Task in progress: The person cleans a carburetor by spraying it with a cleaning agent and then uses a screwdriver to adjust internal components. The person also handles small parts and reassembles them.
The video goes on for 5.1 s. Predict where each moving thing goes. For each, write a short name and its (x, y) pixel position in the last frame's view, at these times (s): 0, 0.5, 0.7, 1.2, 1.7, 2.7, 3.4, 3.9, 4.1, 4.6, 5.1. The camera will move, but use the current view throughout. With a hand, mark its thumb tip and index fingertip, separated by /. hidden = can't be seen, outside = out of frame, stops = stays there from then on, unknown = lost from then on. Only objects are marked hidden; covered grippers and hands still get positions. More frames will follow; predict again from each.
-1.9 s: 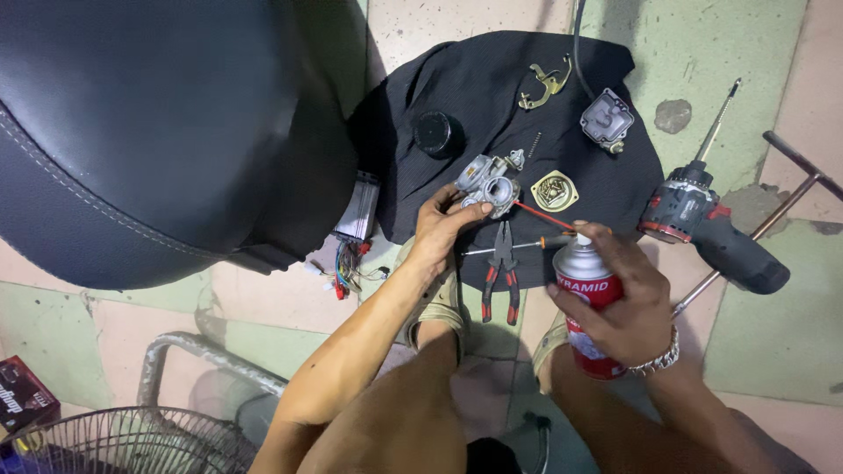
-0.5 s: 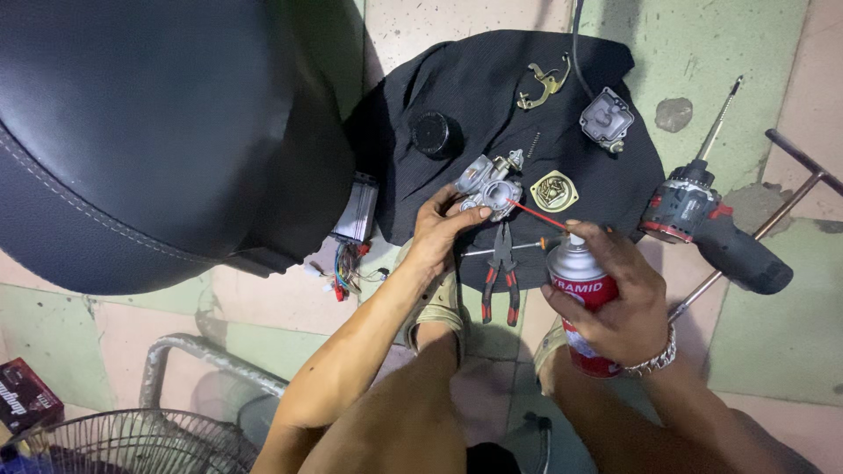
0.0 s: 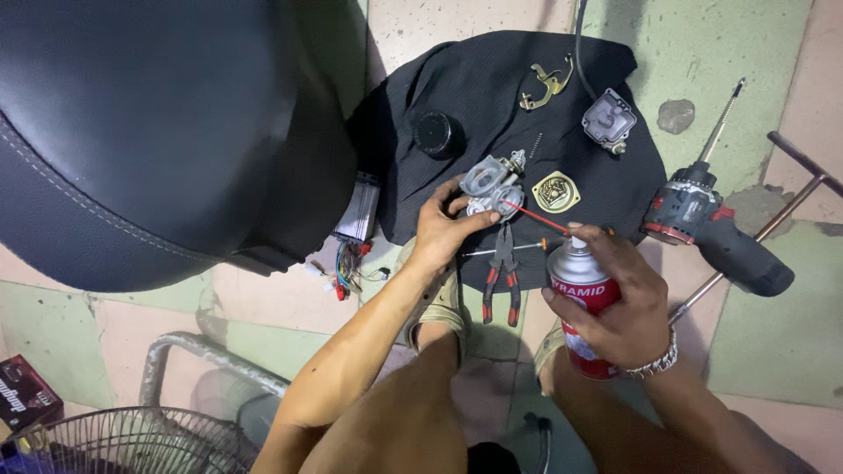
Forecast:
silver carburetor body: (493, 187) (488, 191) (491, 195) (482, 201) (490, 204) (486, 190) stops
left hand: (494, 219)/(469, 178) (475, 231)/(466, 163) (477, 238)/(483, 171) (478, 236)/(459, 180) (472, 195)/(468, 204) (479, 214)/(458, 182) (482, 215)/(458, 185) stops
right hand: (548, 293)/(576, 228) (562, 301)/(595, 231) (559, 301)/(591, 233) (559, 301)/(592, 234) (559, 300)/(589, 232) (552, 312)/(579, 238) (551, 307)/(574, 237) (547, 304)/(568, 236) (552, 300)/(579, 232) (547, 310)/(565, 241) (546, 305)/(563, 236)

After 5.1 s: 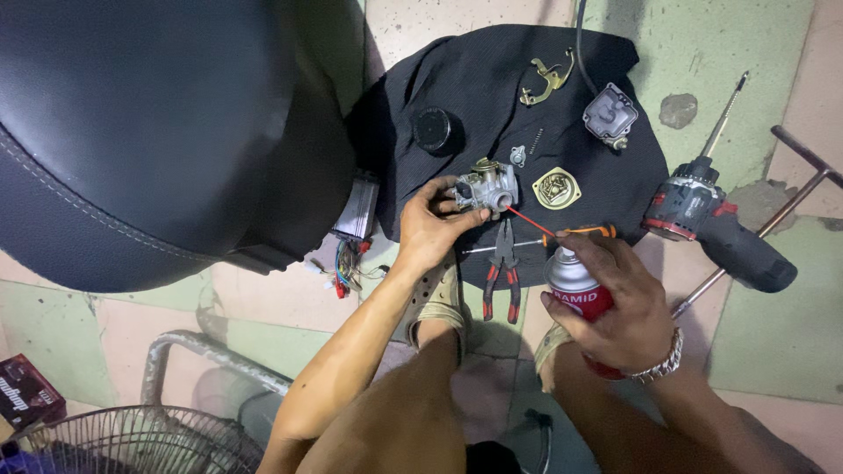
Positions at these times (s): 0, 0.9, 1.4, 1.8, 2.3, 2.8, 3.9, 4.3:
silver carburetor body: (487, 187) (489, 190) (489, 190) (490, 188) (504, 161) (504, 174) (491, 199) (391, 302)
red spray can with straw: (584, 307) (583, 306) (581, 306) (599, 297) (672, 246) (746, 193) outside outside
left hand: (485, 214)/(460, 181) (477, 214)/(460, 185) (478, 215)/(464, 185) (482, 215)/(466, 182) (490, 202)/(490, 166) (492, 216)/(504, 199) (480, 223)/(459, 198) (416, 311)/(402, 299)
right hand: (546, 302)/(563, 233) (547, 300)/(563, 235) (543, 304)/(560, 238) (563, 304)/(592, 238) (622, 244)/(722, 196) (685, 189)/(815, 158) (684, 236)/(805, 210) (549, 359)/(554, 338)

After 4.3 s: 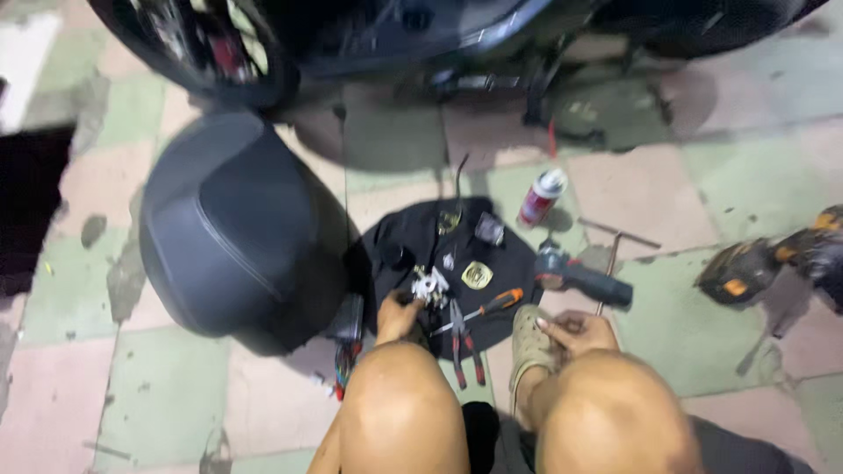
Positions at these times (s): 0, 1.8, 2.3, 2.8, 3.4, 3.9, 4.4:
silver carburetor body: (429, 286) (515, 225) stops
orange air hose: hidden hidden (278, 159) (356, 239) (325, 239) (329, 306) (320, 301)
right hand: (546, 321)/(552, 314) outside (284, 317)/(271, 261) (465, 264)/(477, 278) (460, 335)/(467, 332) (350, 316)/(354, 296) (443, 285)/(453, 280)

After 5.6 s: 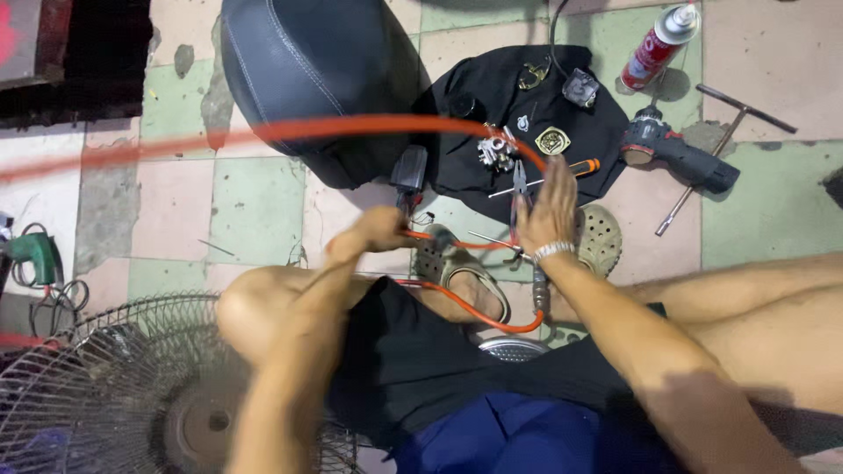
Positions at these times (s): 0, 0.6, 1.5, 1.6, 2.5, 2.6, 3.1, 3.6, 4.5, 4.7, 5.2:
silver carburetor body: (497, 150) (497, 150) (477, 156) (474, 146) (470, 102) (472, 101) (472, 106) (462, 100) (433, 61) stops
metal air blow gun: (533, 265) (530, 246) (626, 179) (634, 165) (566, 172) (565, 170) (562, 152) (545, 167) (516, 132) (520, 121) (510, 122)
orange air hose: (375, 125) (409, 249) (355, 248) (428, 242) (377, 214) (377, 212) (377, 193) (371, 193) (342, 191) (342, 188) (339, 184)
left hand: (417, 247)/(401, 239) (228, 179)/(222, 198) (484, 168)/(460, 167) (470, 161)/(469, 155) (466, 106)/(473, 120) (467, 104)/(473, 116) (467, 111)/(476, 124) (453, 107)/(467, 115) (415, 67)/(446, 63) stops
right hand: (515, 203)/(545, 165) (523, 252)/(535, 242) (640, 149)/(622, 130) (655, 129)/(618, 115) (559, 142)/(549, 159) (555, 138)/(545, 156) (549, 115)/(544, 149) (530, 135)/(527, 150) (493, 102)/(499, 121) (492, 92)/(500, 112) (485, 90)/(492, 105)

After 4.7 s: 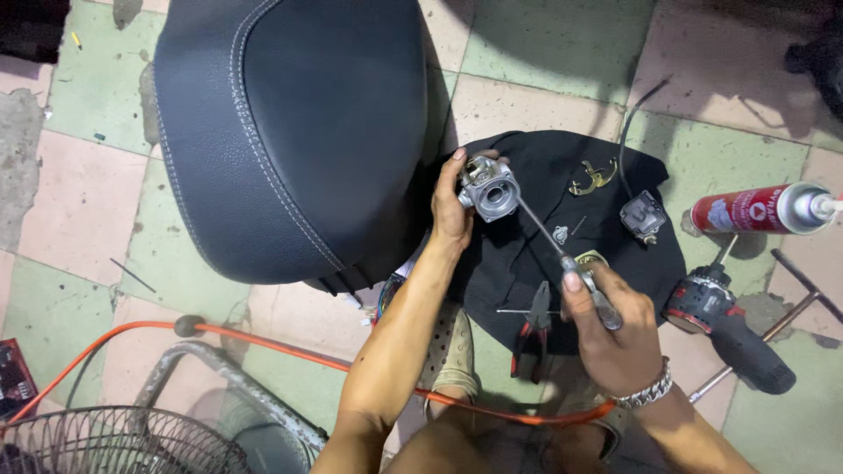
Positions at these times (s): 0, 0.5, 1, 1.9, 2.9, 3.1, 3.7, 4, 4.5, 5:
silver carburetor body: (489, 187) (487, 188) (487, 189) (496, 197) (485, 215) (488, 221) (488, 223) (489, 224) (529, 232) (561, 248)
metal air blow gun: (574, 273) (563, 275) (559, 271) (548, 267) (585, 290) (576, 292) (566, 288) (563, 284) (599, 238) (615, 223)
orange air hose: (323, 359) (319, 364) (320, 359) (319, 358) (322, 345) (321, 346) (325, 346) (325, 345) (341, 348) (333, 357)
left hand: (456, 153)/(495, 156) (453, 154)/(495, 155) (455, 155)/(493, 155) (466, 162)/(498, 163) (490, 216)/(493, 188) (497, 220)/(498, 192) (496, 223)/(498, 195) (496, 225)/(499, 197) (519, 218)/(523, 196) (548, 238)/(526, 184)
right hand: (564, 280)/(563, 298) (558, 284)/(557, 291) (550, 280)/(552, 297) (538, 272)/(543, 284) (585, 291)/(570, 311) (576, 293)/(566, 312) (561, 285)/(571, 321) (561, 287)/(570, 313) (583, 244)/(578, 241) (604, 235)/(596, 220)

